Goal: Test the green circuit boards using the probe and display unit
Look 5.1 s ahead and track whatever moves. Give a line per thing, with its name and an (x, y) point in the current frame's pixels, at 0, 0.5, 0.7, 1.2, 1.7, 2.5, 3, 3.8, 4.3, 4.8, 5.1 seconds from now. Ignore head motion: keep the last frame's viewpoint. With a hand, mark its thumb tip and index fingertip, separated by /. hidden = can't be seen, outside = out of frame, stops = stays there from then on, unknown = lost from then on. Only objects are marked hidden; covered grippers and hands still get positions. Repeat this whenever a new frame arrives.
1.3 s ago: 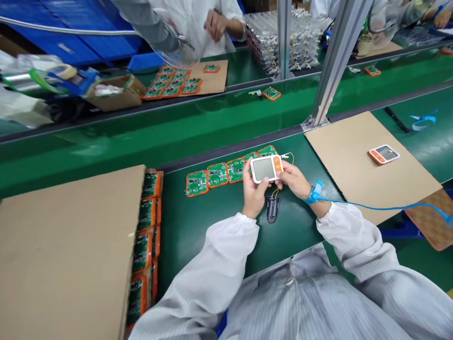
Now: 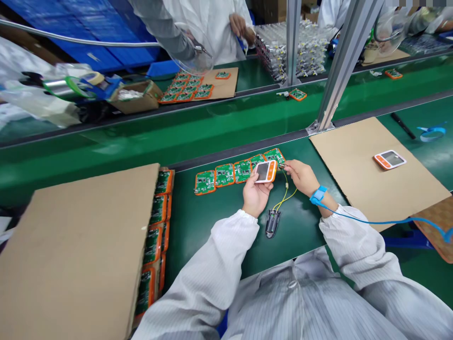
orange and white display unit with green circuit board: (265, 172) (253, 159) (179, 128) (132, 184) (136, 185) stops
orange and white display unit with green circuit board: (243, 171) (243, 171) (243, 171) (243, 171) (243, 171) (243, 171) (242, 158) (262, 174) (263, 176) (264, 180) (267, 177)
left hand: (259, 172)/(260, 167) (250, 165)/(251, 162) (175, 144)/(171, 128) (119, 202)/(127, 183) (165, 223)/(134, 210) (241, 201)/(227, 166) (229, 155)/(238, 150) (265, 178)/(268, 168) (261, 172)/(263, 175) (255, 168)/(260, 169) (250, 169)/(259, 165)
right hand: (285, 166)/(280, 167) (284, 169)/(283, 170) (282, 170)/(281, 170) (280, 173)/(278, 172) (279, 174)/(277, 173) (277, 175)/(275, 176) (277, 171)/(274, 174) (279, 171)/(276, 175) (285, 166)/(278, 166) (280, 171)/(273, 169) (288, 162)/(282, 169)

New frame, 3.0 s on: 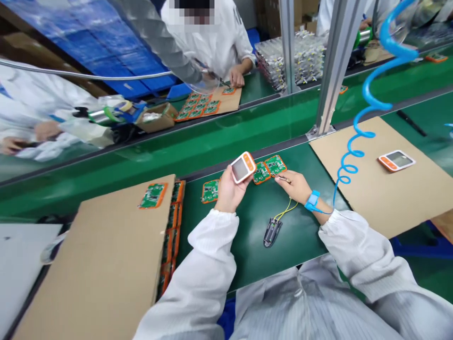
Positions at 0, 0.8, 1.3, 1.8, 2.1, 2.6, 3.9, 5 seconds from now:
orange and white display unit with green circuit board: (243, 167) (262, 182) (263, 184) (264, 187) (266, 184) (271, 180) stops
black battery holder with yellow probe wires: (272, 232) (273, 233) (273, 232) (273, 232) (274, 222) (273, 218) stops
left hand: (230, 165)/(239, 160) (265, 186)/(267, 175) (261, 180)/(262, 183) (255, 177)/(261, 177) (249, 178)/(259, 173) (275, 195)/(262, 169) (274, 192)/(259, 166) (268, 190)/(258, 166)
right hand: (276, 179)/(274, 182) (278, 179)/(276, 182) (283, 173)/(277, 173) (279, 178)/(273, 176) (285, 170)/(281, 176) (280, 172)/(275, 180) (279, 175)/(277, 179) (280, 178)/(275, 177)

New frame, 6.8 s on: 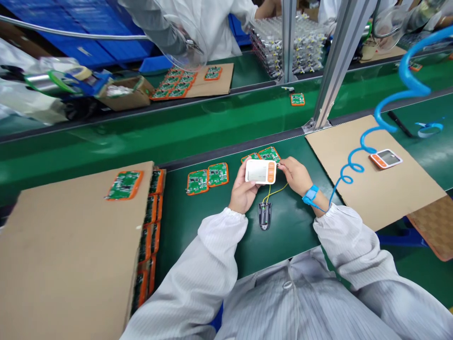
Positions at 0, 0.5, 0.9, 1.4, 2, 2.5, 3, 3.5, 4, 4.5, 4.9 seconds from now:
orange and white display unit with green circuit board: (260, 172) (256, 172) (248, 173) (258, 174) (242, 168) (260, 176) (256, 182) (259, 195) stops
black battery holder with yellow probe wires: (265, 215) (256, 222) (254, 223) stops
left hand: (257, 181)/(251, 158) (249, 177)/(253, 160) (247, 179)/(252, 168) (250, 178)/(255, 163) (237, 170)/(237, 161) (256, 175)/(254, 162) (247, 179)/(257, 174) (257, 178)/(261, 180) (258, 179)/(260, 179) (261, 180)/(262, 177) (263, 180)/(263, 182)
right hand: (279, 164)/(276, 169) (276, 169)/(271, 170) (277, 169)/(271, 168) (271, 175)/(266, 175) (281, 169)/(276, 160) (259, 187)/(262, 160) (257, 183)/(261, 158) (259, 183)/(254, 176) (260, 183)/(255, 178) (261, 181)/(256, 177) (260, 181)/(260, 181)

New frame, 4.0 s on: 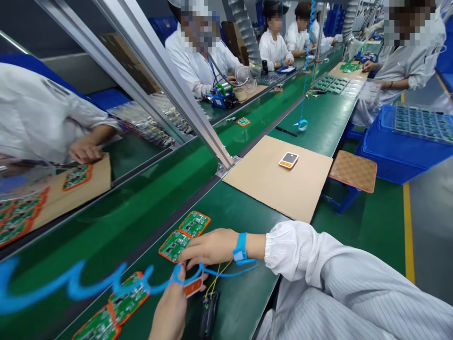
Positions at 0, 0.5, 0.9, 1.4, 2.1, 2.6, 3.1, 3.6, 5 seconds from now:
orange and white display unit with green circuit board: (192, 280) (194, 278) (192, 280) (184, 274) (186, 276) (182, 275) (190, 275) stops
left hand: (183, 261)/(193, 255) (189, 259)/(196, 251) (190, 259)/(198, 256) (173, 267)/(191, 256) (171, 268)/(191, 258) (167, 269)/(190, 259) (175, 267)/(198, 254) stops
right hand: (186, 265)/(179, 264) (188, 261)/(181, 261) (184, 263)/(186, 262) (182, 255)/(172, 252) (179, 260)/(181, 262) (176, 265)/(175, 273) (178, 262)/(178, 266) (178, 262)/(179, 264) (181, 259)/(178, 262)

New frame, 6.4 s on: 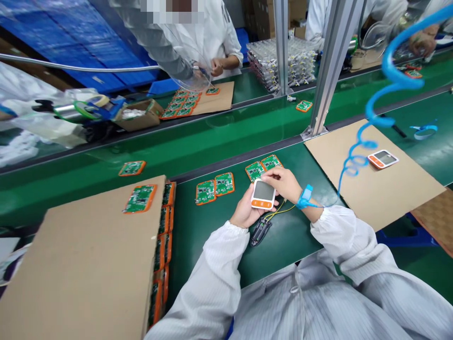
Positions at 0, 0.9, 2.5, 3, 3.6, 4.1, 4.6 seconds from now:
orange and white display unit with green circuit board: (263, 195) (250, 188) hidden (115, 197) (111, 207) stops
orange and white display unit with green circuit board: (132, 168) (132, 168) (132, 168) (132, 168) (132, 168) (188, 149) (242, 131)
left hand: (254, 183)/(270, 181) (252, 185)/(245, 169) unknown
right hand: (263, 177)/(261, 179) (260, 188)/(255, 175) (283, 175)/(286, 178) (280, 179)/(284, 180) (284, 179)/(286, 180) (266, 186)/(269, 180) (267, 182)/(270, 180)

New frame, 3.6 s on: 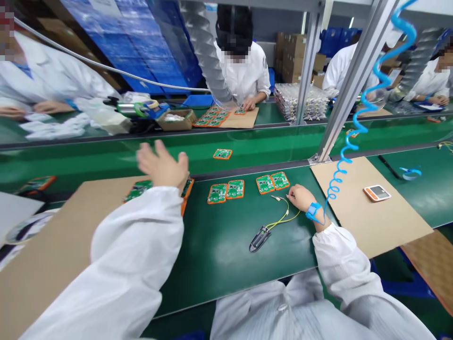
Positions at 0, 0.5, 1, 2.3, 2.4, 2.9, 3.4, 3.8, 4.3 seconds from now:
orange and white display unit with green circuit board: (222, 154) (237, 155) (255, 156) (270, 188) (270, 189) (270, 189) (278, 187) stops
black battery holder with yellow probe wires: (260, 239) (261, 234) (260, 238) (266, 234) (266, 234) (269, 232) (273, 225) stops
right hand: (288, 194)/(290, 196) (272, 198)/(275, 193) (274, 195)/(276, 193) (283, 186)/(276, 182) (283, 187)/(276, 184) (288, 181)/(286, 193) (284, 183)/(279, 189) stops

